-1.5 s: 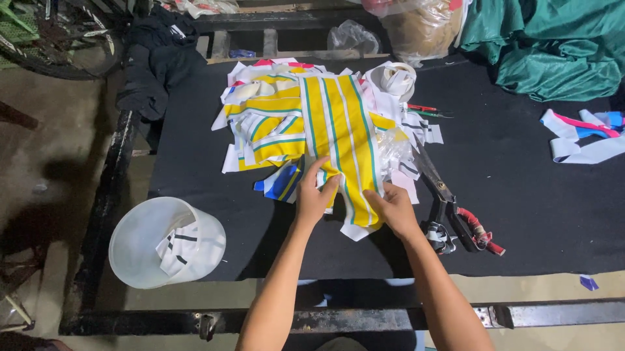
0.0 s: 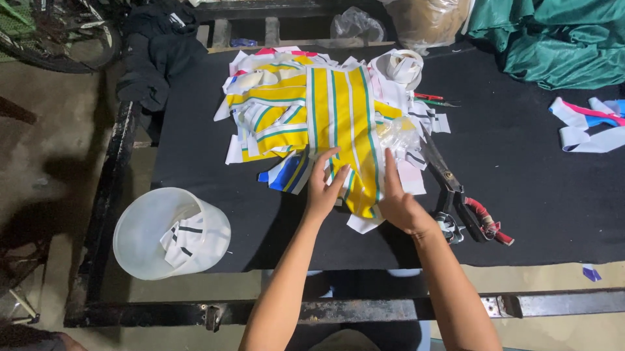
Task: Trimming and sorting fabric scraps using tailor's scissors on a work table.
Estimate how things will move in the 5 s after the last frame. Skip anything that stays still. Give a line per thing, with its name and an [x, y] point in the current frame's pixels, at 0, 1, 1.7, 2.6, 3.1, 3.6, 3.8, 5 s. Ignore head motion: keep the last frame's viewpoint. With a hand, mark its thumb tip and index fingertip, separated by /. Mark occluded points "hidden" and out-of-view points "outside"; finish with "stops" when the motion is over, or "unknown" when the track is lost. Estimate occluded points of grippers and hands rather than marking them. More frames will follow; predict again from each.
yellow striped fabric piece: [344, 141] [350, 134] [347, 135] [345, 141] [346, 147] [337, 122] [337, 135] [345, 135]
left hand: [347, 166]/[340, 148] [374, 189]/[385, 178] [370, 186]/[370, 184] [332, 158]/[330, 158] [328, 156]/[325, 141] [334, 157]/[313, 134] [333, 158]/[311, 135] [338, 163]/[329, 143]
right hand: [396, 200]/[373, 156] [338, 217]/[343, 205] [342, 212]/[352, 183] [371, 163]/[377, 149] [339, 98]/[338, 90] [334, 34]/[329, 27] [323, 80]/[327, 55] [432, 186]/[457, 163]

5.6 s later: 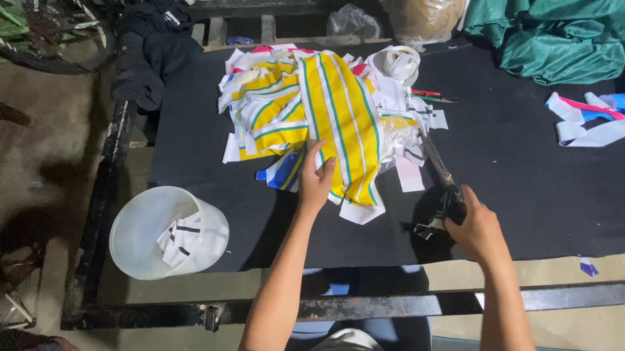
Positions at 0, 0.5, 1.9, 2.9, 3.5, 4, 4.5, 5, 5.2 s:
large tailor's scissors: [449, 185] [449, 197] [376, 239] [358, 208] stops
right hand: [448, 221]/[463, 188] [471, 217]/[452, 214] [438, 298]/[384, 252] [373, 245]/[365, 215] [386, 255]/[364, 216] stops

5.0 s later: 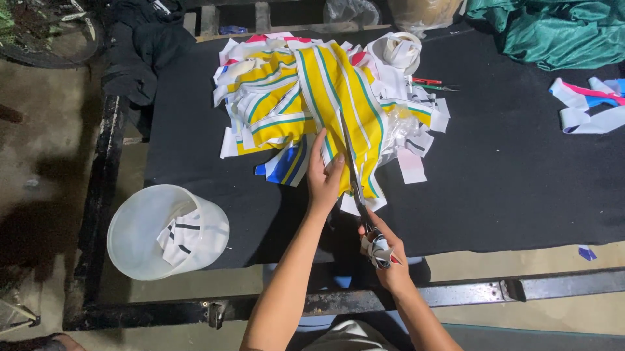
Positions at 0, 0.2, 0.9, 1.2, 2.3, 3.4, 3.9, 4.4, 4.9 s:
left hand: [343, 157]/[326, 132] [344, 157]/[327, 131] [345, 158]/[328, 132] [345, 159]/[328, 133] [332, 145]/[332, 148] [336, 149]/[334, 149] [337, 153]/[336, 152] [332, 152]/[330, 151] [333, 152]/[327, 146]
right hand: [388, 246]/[364, 209] [390, 248]/[366, 209] [390, 250]/[365, 208] [393, 253]/[365, 208] [371, 245]/[366, 213] [377, 246]/[362, 211] [381, 244]/[363, 208] [376, 238]/[361, 208] [377, 241]/[362, 211]

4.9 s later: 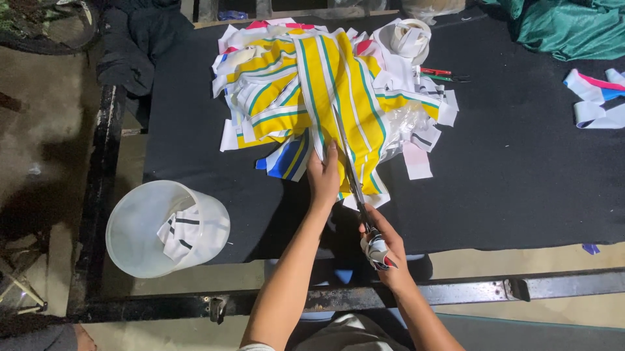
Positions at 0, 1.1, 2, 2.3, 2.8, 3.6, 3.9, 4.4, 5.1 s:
large tailor's scissors: [356, 193] [358, 194] [360, 191] [359, 190] [360, 191] [358, 192] [358, 191] [391, 232] [447, 158]
left hand: [337, 147]/[330, 140] [333, 143]/[325, 132] [342, 147]/[333, 135] [342, 150]/[334, 136] [343, 150]/[335, 137] [341, 149]/[333, 138] [339, 149]/[333, 136] [315, 143]/[310, 136] [307, 136]/[312, 140]
right hand: [380, 241]/[365, 207] [376, 239]/[368, 209] [387, 242]/[367, 204] [367, 231]/[367, 202] [380, 241]/[367, 202] [378, 242]/[367, 203] [368, 237]/[367, 203] [454, 290]/[408, 248] [445, 194]/[458, 169]

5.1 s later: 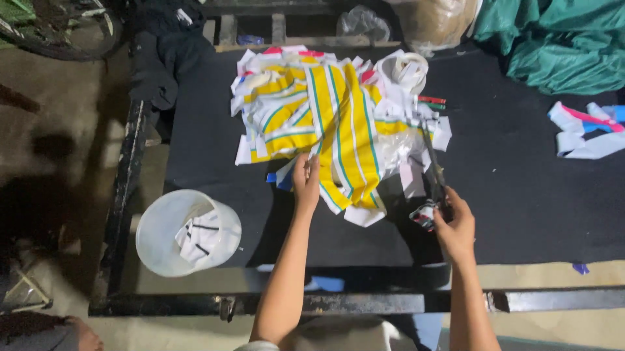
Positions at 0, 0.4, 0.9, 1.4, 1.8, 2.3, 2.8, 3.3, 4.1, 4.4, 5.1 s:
yellow striped fabric piece: [346, 139] [344, 138] [346, 141] [348, 144] [353, 150] [364, 131] [403, 91] [366, 141] [353, 142] [357, 158] [419, 8]
left hand: [315, 154]/[319, 158] [322, 158]/[317, 158] [328, 166]/[319, 164] [344, 211]/[337, 197] [333, 208]/[332, 208] [305, 120]/[314, 110] [338, 137]/[341, 132] [337, 189]/[333, 180] [335, 136]/[318, 137] [339, 183]/[337, 185] outside
right hand: [435, 210]/[447, 188] [425, 202]/[436, 183] [421, 202]/[437, 188] [373, 223]/[375, 196] [383, 226]/[387, 220] [422, 106]/[424, 102] [496, 144]/[509, 136] [404, 216]/[402, 203] [388, 191]/[380, 182] [369, 209]/[368, 207] [478, 34]/[456, 10]

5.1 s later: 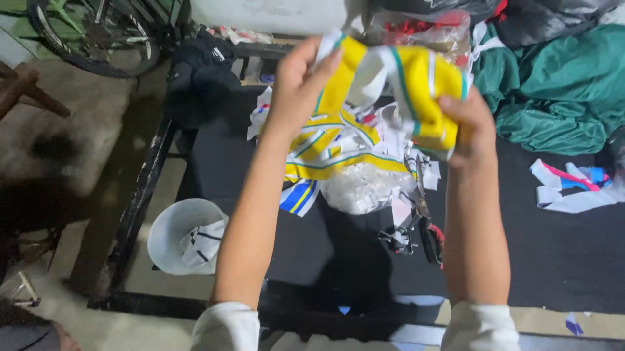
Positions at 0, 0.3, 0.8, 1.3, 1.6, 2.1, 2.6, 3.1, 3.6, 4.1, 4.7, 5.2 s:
yellow striped fabric piece: [395, 83] [363, 164] [357, 179] [349, 181] [350, 179] [349, 168] [352, 176] [359, 180] [354, 182] [330, 242] [329, 233] [346, 255]
left hand: [339, 57]/[346, 50] [339, 148]/[334, 145] [340, 205]/[336, 208] [348, 189]/[335, 203] [348, 179]/[338, 186] [336, 168]/[344, 168] [357, 196]/[345, 210] [359, 180]/[344, 181] [340, 198]/[337, 204] [329, 218]/[326, 211] [323, 206]/[327, 208] [349, 257]/[353, 252]
right hand: [437, 105]/[425, 86] [379, 175]/[391, 174] [375, 220]/[374, 218] [361, 239]/[356, 238] [357, 227]/[358, 224] [402, 168]/[365, 167] [381, 202]/[378, 202] [400, 193]/[398, 197] [373, 195]/[373, 196] [361, 191]/[359, 172] [354, 189]/[362, 170] [373, 222]/[361, 223]

